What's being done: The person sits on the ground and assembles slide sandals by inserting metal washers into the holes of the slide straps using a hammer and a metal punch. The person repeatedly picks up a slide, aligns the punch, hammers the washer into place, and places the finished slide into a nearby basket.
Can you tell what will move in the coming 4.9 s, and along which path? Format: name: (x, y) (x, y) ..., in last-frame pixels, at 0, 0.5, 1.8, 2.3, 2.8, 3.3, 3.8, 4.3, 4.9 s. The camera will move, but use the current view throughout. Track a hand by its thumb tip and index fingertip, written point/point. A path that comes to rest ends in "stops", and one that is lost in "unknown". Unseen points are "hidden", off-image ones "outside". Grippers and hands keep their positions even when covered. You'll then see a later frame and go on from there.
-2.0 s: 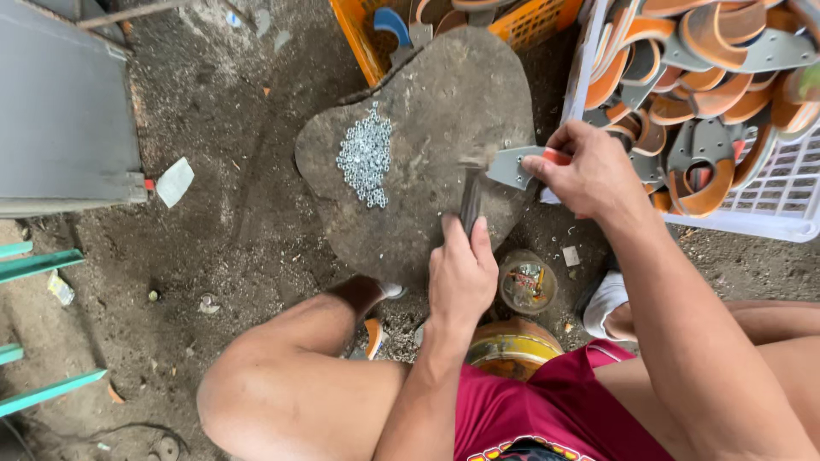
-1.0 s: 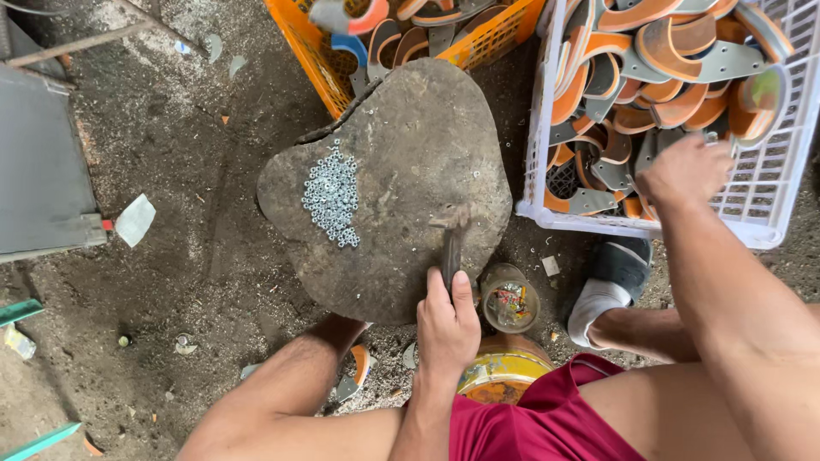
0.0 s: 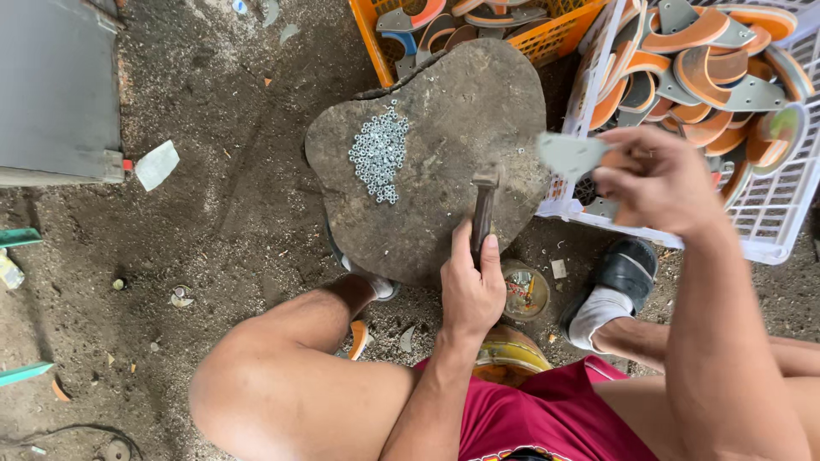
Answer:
hammer: (482, 215) (492, 215) (499, 212) (496, 211) (495, 212) (527, 205) (509, 198) (511, 216) (520, 207)
orange strap with gray plate: (600, 158) (549, 182) (540, 186) (538, 185) (538, 183) (562, 178) (558, 169) (563, 175) (540, 179)
left hand: (491, 237)/(478, 216) (497, 241)/(480, 208) (501, 242)/(483, 206) (499, 240)/(482, 205) (497, 241)/(480, 206) (526, 248)/(509, 228) (520, 241)/(505, 225) (511, 238)/(490, 238) (528, 266)/(512, 254)
right hand: (600, 175)/(599, 142) (541, 190)/(540, 156) (542, 173)/(549, 160) (545, 179)/(538, 168) (543, 177)/(541, 153) (559, 185)/(550, 162) (558, 180)/(551, 153) (569, 174)/(563, 146) (411, 203)/(399, 197)

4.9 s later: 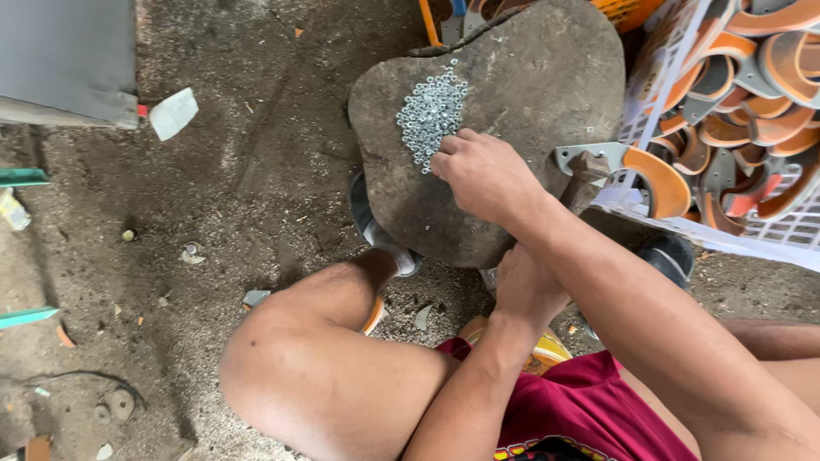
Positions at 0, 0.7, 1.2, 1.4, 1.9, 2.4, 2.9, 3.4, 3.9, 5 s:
hammer: (577, 192) (576, 189) (566, 200) (565, 200) (564, 199) (596, 201) (602, 202) (564, 197) (577, 189) (597, 174)
orange strap with gray plate: (630, 164) (630, 164) (630, 164) (630, 164) (628, 158) (662, 155) (681, 155) (685, 141) (644, 146) (625, 160)
left hand: (582, 256)/(562, 242) (579, 257)/(562, 255) (570, 228)/(541, 226) (569, 230)/(539, 226) (568, 228)/(538, 225) (595, 247)/(577, 232) (598, 252)/(576, 240) (574, 227)/(553, 227) (579, 218)/(554, 220) (604, 244)/(587, 245)
right hand: (459, 181)/(447, 173) (451, 180)/(450, 175) (609, 183)/(606, 170) (610, 186)/(605, 173) (610, 182)/(605, 169) (622, 163)/(629, 143) (626, 161)/(634, 142) (638, 150)/(645, 136) (630, 155)/(638, 130) (459, 139)/(458, 131)

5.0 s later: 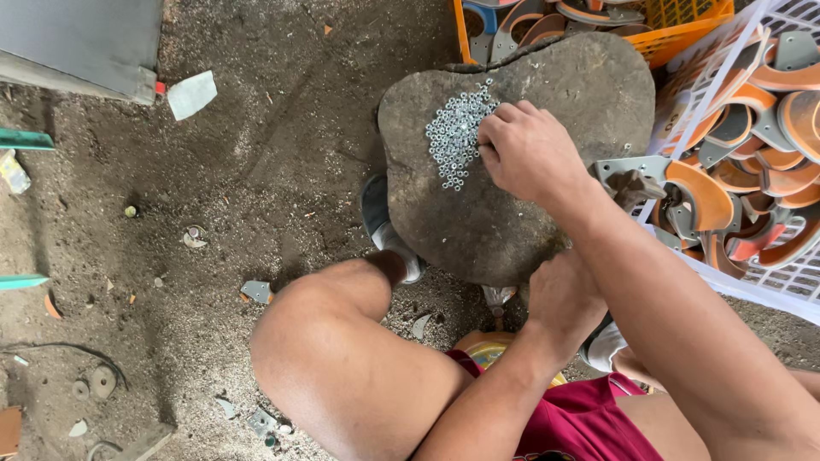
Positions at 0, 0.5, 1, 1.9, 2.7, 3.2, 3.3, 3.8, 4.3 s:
hammer: (621, 200) (595, 226) (607, 219) (611, 217) (608, 222) (588, 198) (603, 196) (580, 206) (559, 215)
orange strap with gray plate: (673, 177) (673, 177) (673, 177) (673, 177) (723, 179) (771, 188) (774, 182) (768, 182) hidden
left hand: (623, 268)/(603, 267) (599, 247)/(573, 244) (607, 244)/(580, 246) (603, 244)/(578, 251) (609, 247)/(579, 246) (593, 225)/(567, 219) (605, 235)/(583, 225) (587, 235)/(566, 230) (569, 238)/(551, 242)
right hand: (491, 150)/(491, 143) (516, 160)/(509, 144) (520, 141)/(516, 130) (612, 171)/(606, 160) (633, 185)/(651, 182) (634, 186)/(656, 182) (633, 185)/(655, 182) (631, 189)/(650, 188) (759, 90)/(760, 102)

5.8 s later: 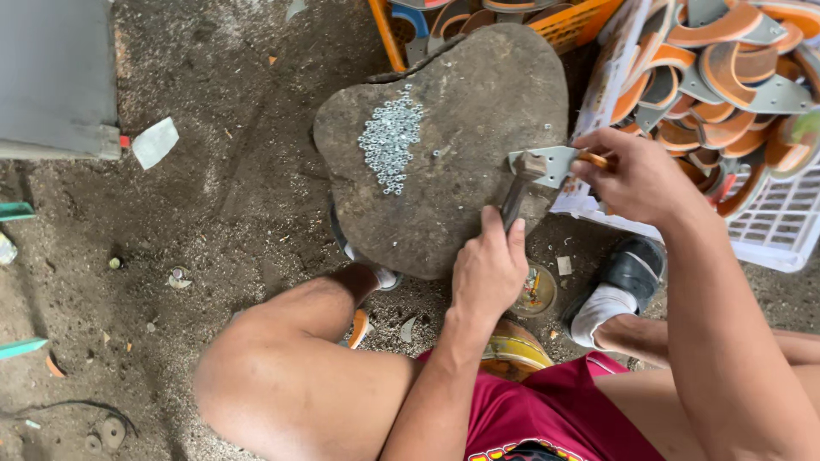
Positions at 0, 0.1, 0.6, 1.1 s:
hammer: (515, 196) (519, 195) (514, 215) (520, 193)
small metal washer: (436, 152) (436, 152) (433, 146) (565, 126)
right hand: (572, 166)/(575, 142) (566, 140)/(571, 117) (450, 150)/(441, 146) (559, 132)/(561, 119)

